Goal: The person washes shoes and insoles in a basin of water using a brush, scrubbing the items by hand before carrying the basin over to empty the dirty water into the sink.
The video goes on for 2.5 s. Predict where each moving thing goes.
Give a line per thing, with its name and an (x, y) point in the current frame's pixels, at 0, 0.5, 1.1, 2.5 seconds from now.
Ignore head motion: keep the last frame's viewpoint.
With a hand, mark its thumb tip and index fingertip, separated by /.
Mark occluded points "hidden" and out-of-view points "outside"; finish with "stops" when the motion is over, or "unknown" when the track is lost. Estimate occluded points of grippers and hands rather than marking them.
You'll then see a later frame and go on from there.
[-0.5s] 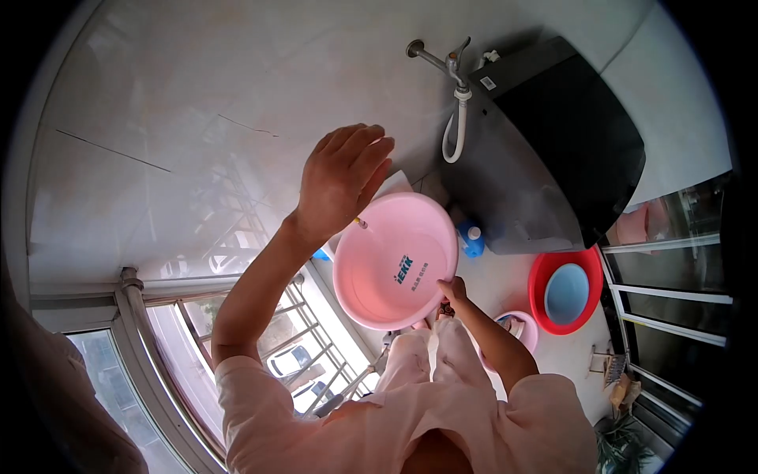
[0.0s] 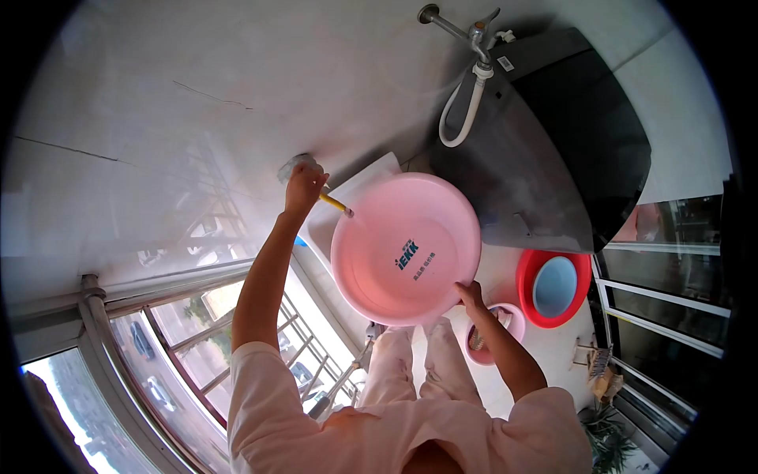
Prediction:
large pink plastic basin with logo: (405, 250) (420, 274) (395, 281) (515, 326)
left hand: (325, 181)/(320, 181) (323, 232)/(314, 214) (321, 290)/(320, 287) (459, 311)/(456, 306)
right hand: (453, 283)/(453, 282) (479, 303)/(477, 298) (458, 268)/(465, 257) (549, 348)/(548, 342)

